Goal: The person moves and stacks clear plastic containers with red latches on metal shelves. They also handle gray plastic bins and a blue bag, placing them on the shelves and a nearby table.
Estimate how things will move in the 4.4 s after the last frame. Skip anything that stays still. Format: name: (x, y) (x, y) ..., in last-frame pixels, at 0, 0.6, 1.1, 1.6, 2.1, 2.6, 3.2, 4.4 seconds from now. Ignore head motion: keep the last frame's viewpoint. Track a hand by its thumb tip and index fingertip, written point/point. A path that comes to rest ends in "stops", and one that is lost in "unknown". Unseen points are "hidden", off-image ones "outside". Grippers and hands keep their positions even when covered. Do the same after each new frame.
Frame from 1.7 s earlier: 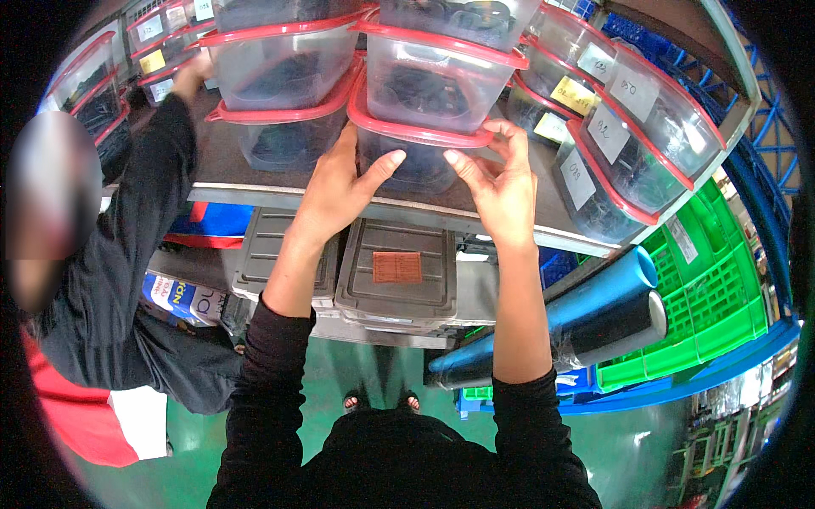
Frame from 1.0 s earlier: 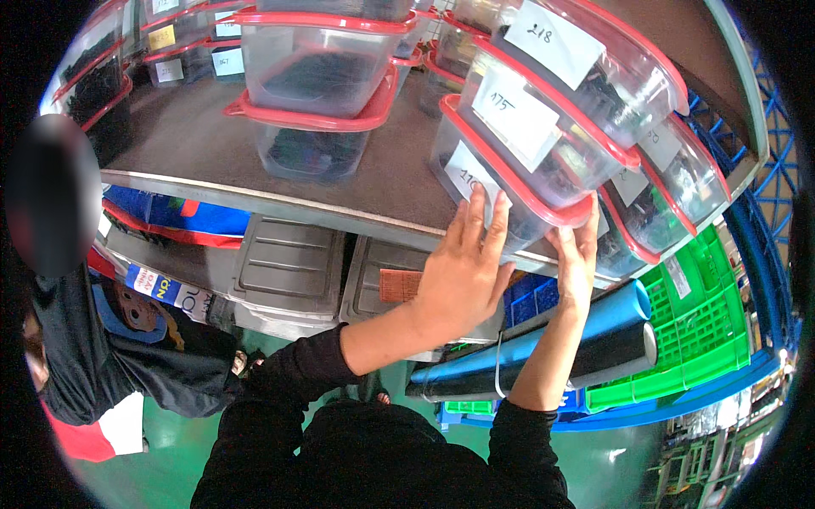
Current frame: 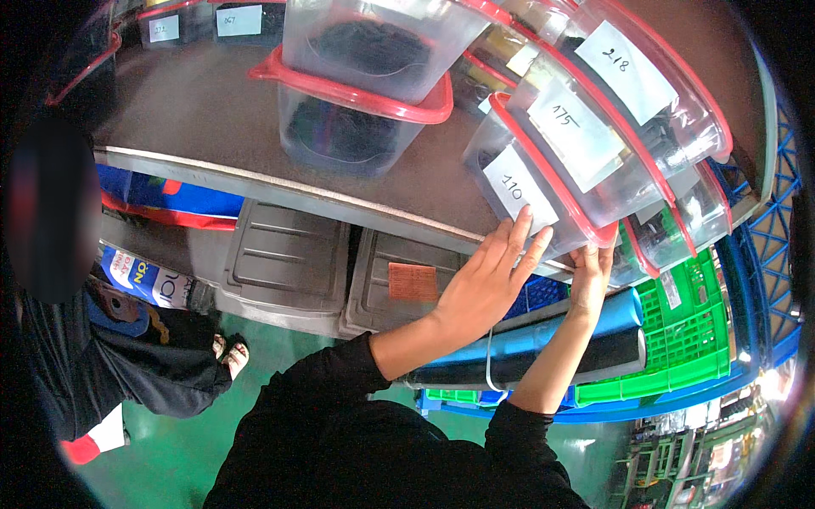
stack of red-lidded clear containers labeled 110, 175, 218: (588, 140) (587, 142) (576, 161) (595, 179) (623, 178) (614, 174) stops
stack of red-lidded clear containers labeled 129: (494, 61) (494, 61) (494, 61) (494, 61) (494, 61) (494, 61) (543, 65) (510, 79)
left hand: (512, 275)/(541, 227) (510, 274)/(543, 227) (531, 231)/(504, 158) (555, 176)/(528, 148) (600, 199)/(576, 149) (446, 148)/(389, 64) (403, 137)/(405, 54) (390, 121)/(378, 65)
right hand: (590, 237)/(609, 213) (591, 237)/(610, 215) (546, 248)/(604, 212) (556, 268)/(621, 241) (582, 261)/(632, 232) (516, 235)/(521, 216) (492, 71)/(494, 64) (514, 144)/(524, 142)

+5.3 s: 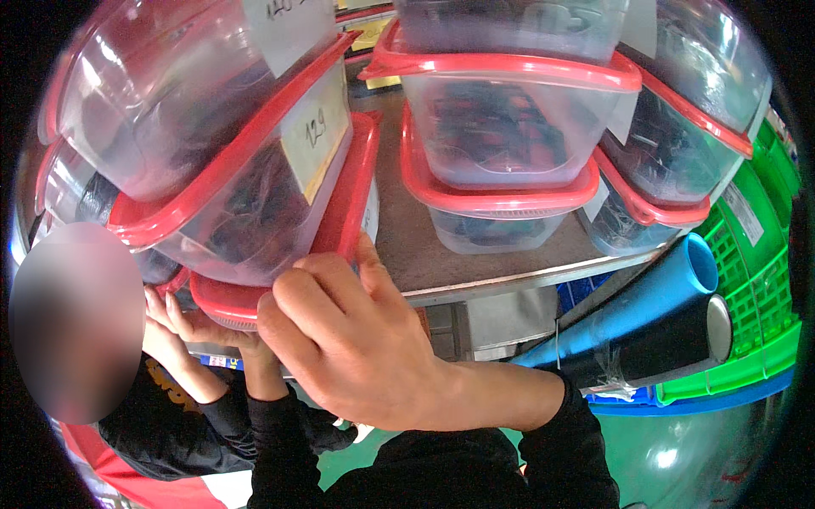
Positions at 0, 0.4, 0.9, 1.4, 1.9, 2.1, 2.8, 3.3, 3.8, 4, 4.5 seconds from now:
stack of red-lidded clear containers labeled 129: (248, 197) (260, 210) (279, 117) (294, 95) (339, 60) (360, 56) (374, 49) (341, 55) (342, 53) (333, 57) (335, 59)
left hand: (229, 274)/(175, 282) (221, 299)/(186, 278) (286, 224)/(251, 179) (280, 230)/(275, 205) (298, 229)/(296, 212) (301, 229)/(298, 212) (306, 228)/(303, 215) (310, 231)/(306, 220) (317, 233)/(313, 218) (319, 236)/(313, 221) (325, 238)/(318, 221)
right hand: (289, 351)/(285, 308) (298, 339)/(282, 297) (307, 177)/(307, 165) (340, 138)/(338, 127) (340, 108)/(346, 95) (341, 99)/(346, 84) (345, 95)/(347, 80) (354, 45)/(357, 25) (370, 20)/outside outside outside

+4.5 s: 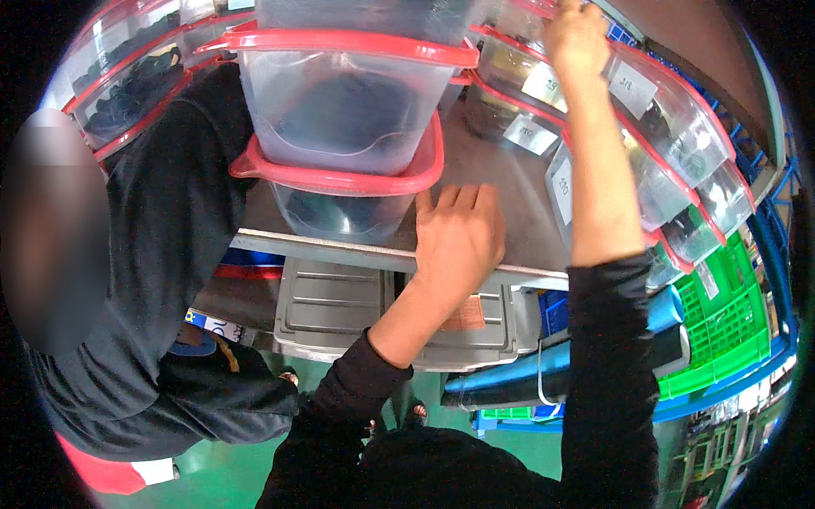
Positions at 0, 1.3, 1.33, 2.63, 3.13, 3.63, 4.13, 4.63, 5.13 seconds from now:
stack of red-lidded clear containers labeled 129: (520, 74) (403, 39) (403, 39) (403, 39) (403, 39) (403, 39) (403, 39) hidden hidden
stack of red-lidded clear containers with dark parts: (346, 112) (380, 119) (404, 122) (549, 139) (549, 139) (549, 139) (549, 139) hidden hidden
left hand: (488, 211)/(490, 195) (276, 190)/(297, 158) (293, 189)/(311, 156) (502, 287)/(493, 283) outside/(400, 456) (263, 430)/(232, 381) (361, 419)/(365, 407) outside outside
right hand: (545, 18)/(556, 16) (419, 229)/(454, 206) (434, 236)/(469, 213) (559, 285)/(565, 265) (551, 273)/(555, 256) (555, 270)/(553, 259) (548, 280)/(555, 268) (378, 482)/(373, 483) (314, 476)/(314, 473)

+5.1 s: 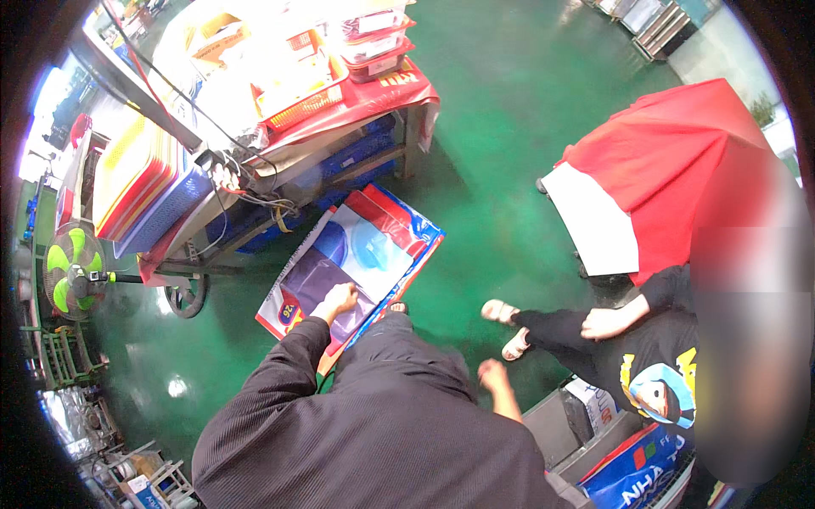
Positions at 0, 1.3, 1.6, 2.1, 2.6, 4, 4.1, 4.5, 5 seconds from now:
stack of red-lidded clear containers labeled 269, 196-25, 089: (373, 36) (382, 41) (378, 38) (448, 56) (637, 288) outside outside hidden hidden
left hand: (355, 293)/(354, 292) (377, 95)/(367, 92) (348, 73)/(346, 76) (403, 104)/(401, 105) (553, 237)/(556, 236) outside outside outside outside
right hand: (482, 369)/(481, 369) (411, 48)/(418, 51) (410, 54)/(402, 47) (484, 92)/(484, 84) (580, 340)/(594, 341) outside outside outside outside

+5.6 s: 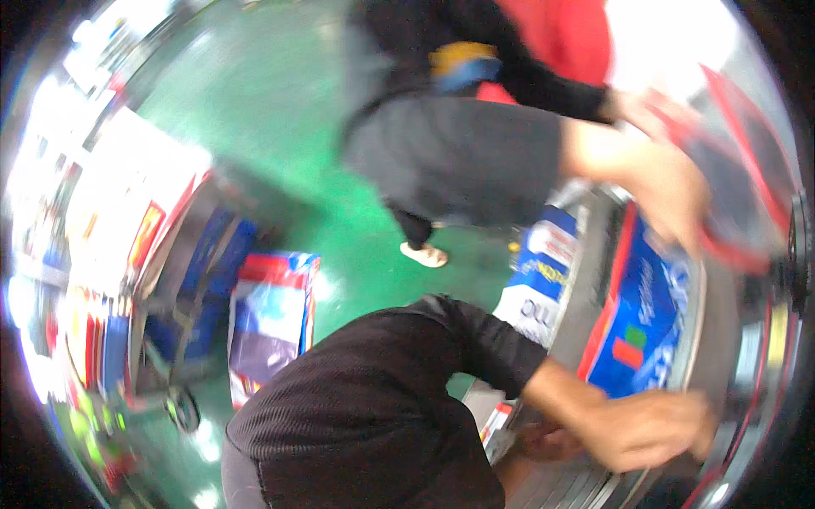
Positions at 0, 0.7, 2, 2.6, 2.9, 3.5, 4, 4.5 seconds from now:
single clear container with red lid: (124, 168) (124, 168) (124, 168) (130, 174) (140, 150) (186, 111) (216, 118) (267, 182)
left hand: (678, 451)/(692, 450) (226, 182)/(229, 166) (142, 184)/(149, 196) (133, 190)/(138, 199) (146, 167)/(153, 174) (193, 127)/(198, 141) (231, 145)/(236, 162) (304, 201)/(321, 222)
right hand: (558, 413)/(569, 406) (283, 216)/(273, 214) (144, 154)/(143, 156) (126, 186)/(134, 194) (137, 163)/(146, 169) (178, 131)/(186, 141) (201, 137)/(213, 157) (252, 224)/(280, 244)

